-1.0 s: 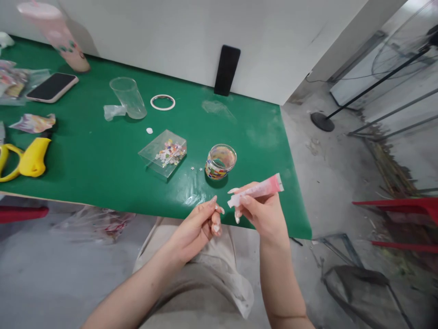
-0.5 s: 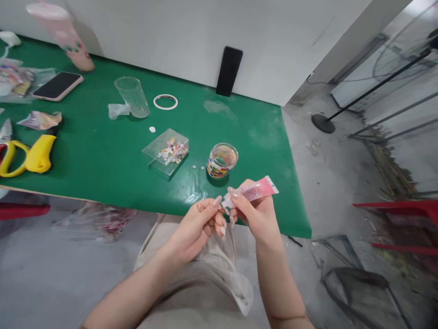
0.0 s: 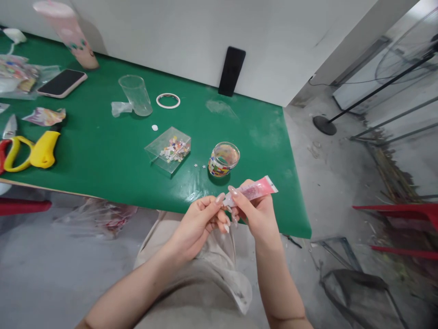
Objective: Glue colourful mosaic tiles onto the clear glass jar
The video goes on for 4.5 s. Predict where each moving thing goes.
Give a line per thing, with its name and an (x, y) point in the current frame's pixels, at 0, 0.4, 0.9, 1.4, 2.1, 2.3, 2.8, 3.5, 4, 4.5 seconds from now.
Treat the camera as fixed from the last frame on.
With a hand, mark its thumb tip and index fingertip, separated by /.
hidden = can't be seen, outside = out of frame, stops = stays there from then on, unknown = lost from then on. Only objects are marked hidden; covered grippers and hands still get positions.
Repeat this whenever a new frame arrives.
pink glue tube: (252, 192) (252, 194) (253, 194) (255, 195) (255, 196) (255, 195) (254, 197) (254, 198) (253, 198) (256, 201)

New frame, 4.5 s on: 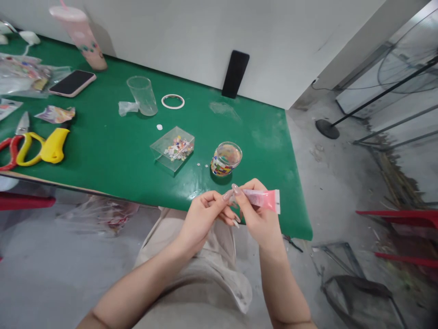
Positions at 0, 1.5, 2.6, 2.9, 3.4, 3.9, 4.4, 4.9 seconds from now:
pink glue tube: (257, 198) (251, 176) stops
small white mosaic tile: hidden hidden hidden hidden hidden (232, 192) (236, 193) (240, 195)
left hand: (234, 193)/(226, 210) (235, 188)/(226, 206) (231, 187)/(226, 204) (231, 187)/(225, 205) (232, 188)/(224, 205) (230, 186)/(226, 205) (235, 189)/(226, 205) (210, 181)/(233, 194)
right hand: (235, 189)/(240, 200) (237, 204)/(225, 193) (234, 205)/(226, 198) (234, 206)/(226, 198) (234, 205)/(226, 197) (235, 205)/(228, 195) (234, 206)/(228, 198) (241, 202)/(236, 193)

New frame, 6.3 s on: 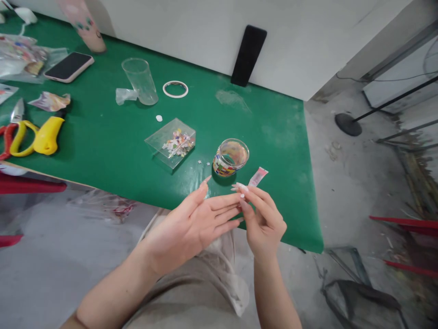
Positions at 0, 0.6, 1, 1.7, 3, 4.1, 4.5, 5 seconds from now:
small white mosaic tile: (242, 196) hidden hidden hidden (227, 201) (239, 199) (239, 202) (238, 203)
left hand: (211, 181)/(250, 191) (214, 182)/(252, 192) (215, 185)/(253, 196) (226, 194)/(245, 199) (228, 197)/(237, 210) (219, 188)/(245, 202) (236, 205)/(251, 205) (237, 205)/(251, 206)
right hand: (243, 203)/(242, 192) (240, 197)/(239, 195) (240, 197)/(239, 196) (242, 200)/(240, 197) (232, 207)/(230, 198) (248, 224)/(243, 199) (251, 227)/(244, 201) (251, 230)/(245, 203)

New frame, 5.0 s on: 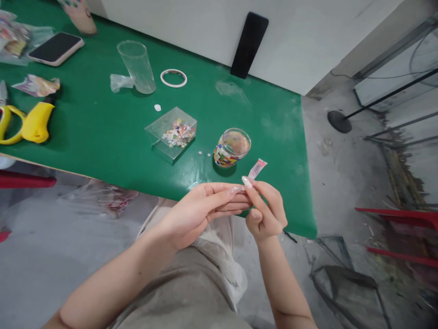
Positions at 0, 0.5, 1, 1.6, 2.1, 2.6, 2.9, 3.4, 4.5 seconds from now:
glass jar with colourful mosaic tiles: (232, 148) (232, 148) (232, 148) (232, 148) (231, 148) (230, 149) (229, 149) (236, 150) (234, 167)
left hand: (242, 189)/(255, 191) (240, 190)/(254, 190) (240, 189)/(252, 189) (222, 180)/(233, 184) (210, 172)/(216, 175) (213, 175)/(220, 178) (212, 176)/(219, 178) (209, 173)/(216, 175) (216, 172)/(222, 175)
right hand: (256, 213)/(250, 187) (253, 212)/(248, 187) (252, 209)/(248, 186) (248, 167)/(265, 148) (225, 160)/(252, 128) (224, 166)/(253, 125) (225, 167)/(254, 121) (230, 168)/(257, 124) (217, 188)/(250, 134)

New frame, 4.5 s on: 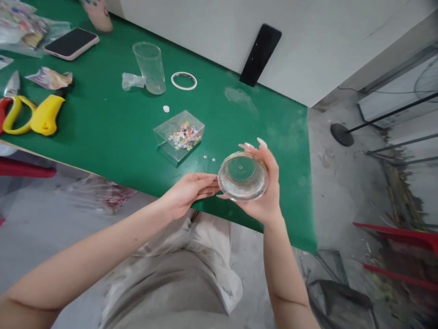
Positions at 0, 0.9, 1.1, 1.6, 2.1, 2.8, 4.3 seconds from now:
glass jar with colourful mosaic tiles: (243, 176) (228, 192) (227, 193) (226, 192) (227, 194) (226, 192) (259, 179)
left hand: (221, 179)/(227, 182) (229, 190)/(229, 190) (229, 191)/(229, 190) (224, 189)/(231, 192) (226, 200)/(232, 193) (214, 208)/(225, 195) (266, 216)/(238, 136)
right hand: (223, 196)/(262, 145) (221, 203)/(239, 166) (221, 204)/(248, 168) (222, 203)/(244, 168) (224, 203)/(246, 168) (220, 205)/(234, 172) (287, 178)/(273, 143)

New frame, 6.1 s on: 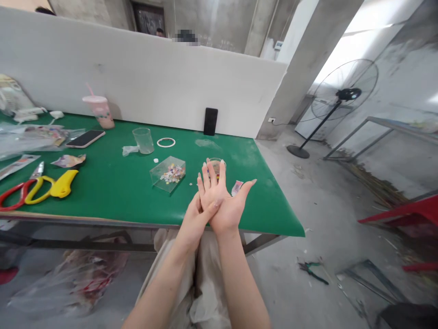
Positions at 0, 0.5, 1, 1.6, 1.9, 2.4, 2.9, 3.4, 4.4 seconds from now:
left hand: (220, 199)/(215, 185) (211, 189)/(206, 180) (221, 186)/(219, 182) (227, 200)/(225, 182) (235, 194)/(231, 183) (242, 207)/(236, 192) (229, 213)/(222, 194) (195, 196)/(195, 192) (188, 207)/(182, 200)
right hand: (252, 181)/(222, 159) (238, 186)/(213, 164) (246, 182)/(224, 157) (264, 182)/(234, 157) (270, 191)/(240, 160) (274, 190)/(247, 163) (265, 192)/(230, 164) (227, 190)/(195, 170) (228, 187)/(193, 165)

